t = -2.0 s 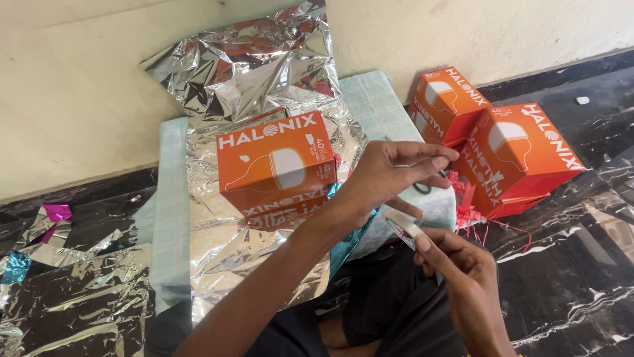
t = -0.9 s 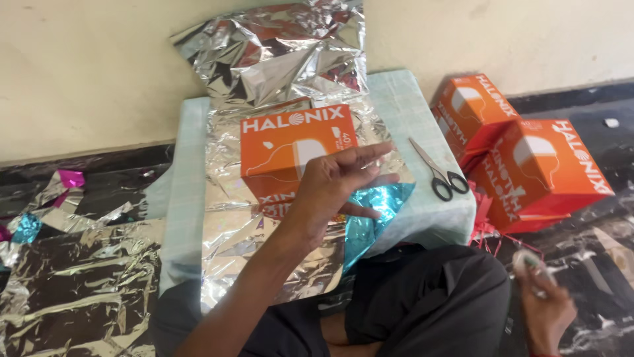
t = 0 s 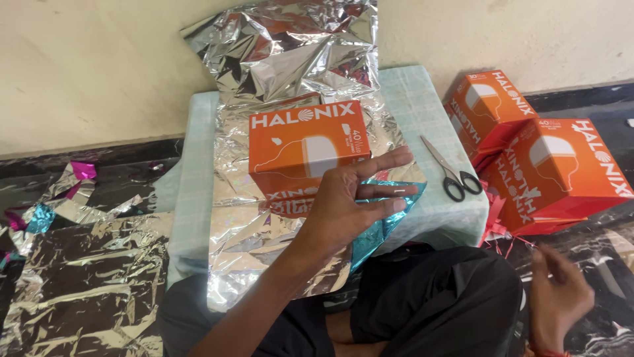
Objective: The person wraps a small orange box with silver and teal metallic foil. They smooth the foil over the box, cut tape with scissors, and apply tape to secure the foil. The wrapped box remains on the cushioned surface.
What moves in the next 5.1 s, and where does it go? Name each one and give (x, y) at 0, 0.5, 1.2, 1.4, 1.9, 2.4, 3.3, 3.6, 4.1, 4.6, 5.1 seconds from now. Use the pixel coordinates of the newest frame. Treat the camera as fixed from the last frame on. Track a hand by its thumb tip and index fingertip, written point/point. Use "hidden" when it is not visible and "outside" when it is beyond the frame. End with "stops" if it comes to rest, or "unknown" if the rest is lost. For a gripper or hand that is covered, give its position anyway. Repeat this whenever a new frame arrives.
black-handled scissors: (451, 174) (441, 175) (499, 221) (511, 244) (486, 230) (485, 235) (489, 237) (493, 240) (488, 244) stops
piece of clear tape: hidden hidden hidden hidden (413, 177) (417, 178) (419, 201) (414, 205) (415, 206) stops
left hand: (399, 208)/(405, 159) (406, 216)/(415, 165) (410, 213)/(429, 157) (407, 211)/(428, 156) (409, 213)/(429, 155) (410, 212)/(427, 165) (408, 221)/(428, 168) (411, 222)/(434, 161) (412, 224)/(435, 161) (411, 224)/(436, 161) (413, 228)/(440, 164)
right hand: (535, 257)/(541, 251) (448, 186)/(458, 174) (517, 243)/(498, 208) (516, 261)/(494, 219) (512, 252)/(486, 216) (513, 259)/(484, 232) (508, 270)/(484, 234) (525, 268)/(489, 232) (509, 270)/(479, 226) (511, 271)/(482, 228) (510, 264)/(488, 232)

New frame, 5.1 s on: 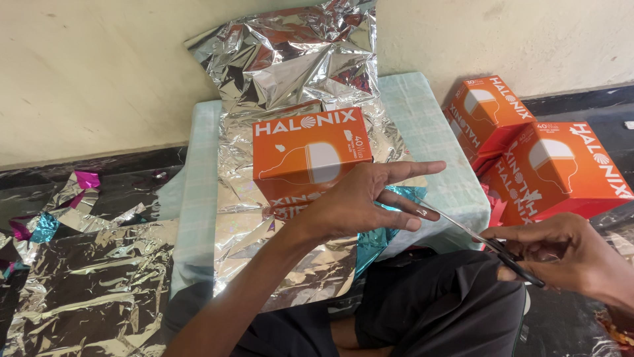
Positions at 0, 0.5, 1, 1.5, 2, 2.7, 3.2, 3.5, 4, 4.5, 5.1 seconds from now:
black-handled scissors: (488, 244) (489, 241) (504, 216) (483, 182) (467, 179) (429, 205) stops
silver and teal foil sheet: (298, 103) (298, 103) (298, 103) (298, 103) (298, 103) (298, 103) (298, 103) (298, 103) (290, 110) (306, 144) (315, 146)
piece of clear tape: (422, 211) (424, 209) (423, 211) (425, 224) (422, 225) (386, 223) (401, 207) hidden hidden hidden hidden
left hand: (417, 229)/(443, 167) (417, 229)/(441, 168) (417, 224)/(429, 171) (421, 237)/(432, 187) (416, 238)/(428, 187) (389, 224)/(379, 164) (395, 230)/(390, 167) (337, 294)/(299, 208) (245, 297)/(246, 281) (214, 211)/(218, 207) (203, 167)/(213, 173)
right hand: (513, 266)/(492, 234) (510, 259)/(486, 231) (499, 228)/(511, 202) (476, 194)/(494, 186) (460, 189)/(467, 191) (392, 219)/(384, 214) (402, 220)/(401, 211) (403, 196)/(441, 139) (400, 189)/(434, 127) (430, 150)/(464, 105) (430, 130)/(462, 92)

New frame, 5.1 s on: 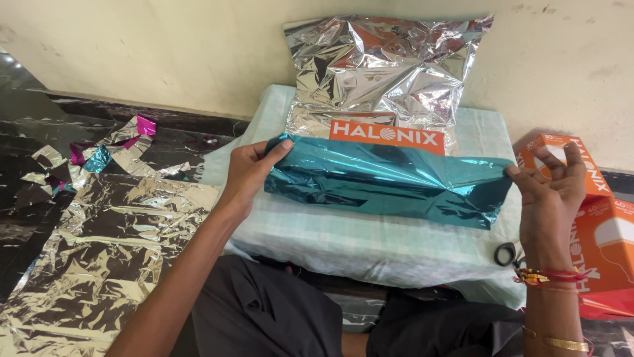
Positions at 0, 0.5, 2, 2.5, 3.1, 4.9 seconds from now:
silver and teal foil sheet: (381, 154) (380, 155) (380, 156) (377, 152) (370, 122) (375, 105)
orange Halonix bulb box: (387, 141) (387, 141) (387, 141) (387, 141) (373, 146) (380, 136)
left hand: (288, 145)/(292, 153) (289, 153)/(291, 162) (290, 141)/(280, 124) (407, 209)/(393, 162) (408, 215)/(394, 170) (404, 213)/(391, 165)
right hand: (517, 173)/(564, 144) (509, 181)/(549, 152) (510, 185)/(538, 163) (485, 150)/(525, 110) (390, 135)/(413, 93) unknown

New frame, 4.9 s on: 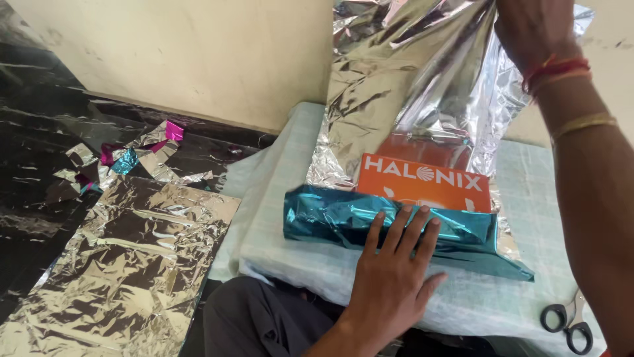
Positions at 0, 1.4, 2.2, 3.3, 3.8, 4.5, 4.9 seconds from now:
silver and teal foil sheet: (416, 144) (420, 160) (417, 162) stops
left hand: (445, 280)/(434, 224) (436, 282)/(427, 222) (462, 283)/(434, 219) (468, 293)/(436, 218) (468, 294)/(438, 221) (479, 300)/(446, 220) (475, 299)/(446, 222)

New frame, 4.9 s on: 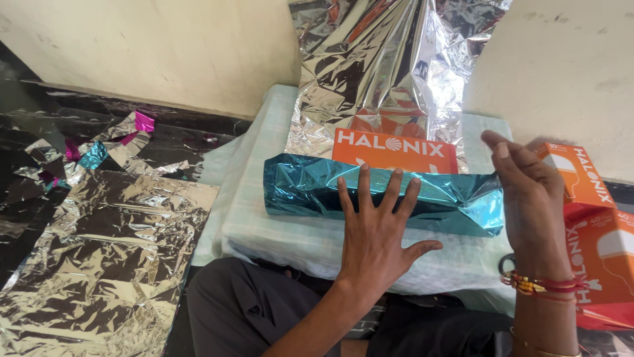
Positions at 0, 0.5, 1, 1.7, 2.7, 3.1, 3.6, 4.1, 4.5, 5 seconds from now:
silver and teal foil sheet: (381, 125) (378, 126) (378, 126) (378, 127) (379, 125) (380, 126) (383, 126) (385, 129) (383, 130) (394, 130)
piece of clear tape: hidden hidden (495, 139) (445, 159) (432, 166) (431, 168) (437, 169) hidden hidden hidden
left hand: (442, 246)/(414, 180) (440, 247)/(413, 180) (435, 247)/(415, 179) (434, 247)/(414, 179) (431, 245)/(414, 177) (427, 248)/(416, 176) (426, 249)/(417, 179) (425, 251)/(418, 180) (405, 240)/(370, 166) (381, 225)/(349, 164)
right hand: (505, 149)/(495, 136) (473, 155)/(492, 132) (503, 143)/(495, 140) (450, 166)/(450, 161) (434, 168)/(443, 160) (433, 167)/(448, 153) (449, 156)/(476, 138) (435, 171)/(448, 155) (428, 177)/(465, 150) (436, 176)/(474, 152)

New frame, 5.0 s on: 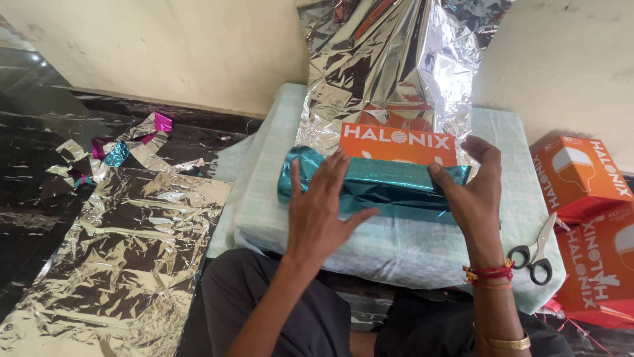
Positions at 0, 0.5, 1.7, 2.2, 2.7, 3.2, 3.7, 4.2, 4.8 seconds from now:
silver and teal foil sheet: (390, 121) (391, 121) (406, 124) (402, 121) (391, 124) (381, 118) (374, 118) (370, 118) (374, 109)
left hand: (378, 213)/(346, 155) (371, 206)/(345, 159) (370, 204)/(348, 162) (369, 204)/(348, 160) (369, 205)/(344, 161) (372, 204)/(337, 155) stops
right hand: (433, 165)/(471, 141) (437, 167)/(473, 144) (587, 223)/(561, 235) (561, 216)/(568, 222) (534, 177)/(543, 180) (356, 144)/(362, 147) (354, 143)/(362, 148) (355, 147)/(355, 145) (354, 146)/(367, 122)

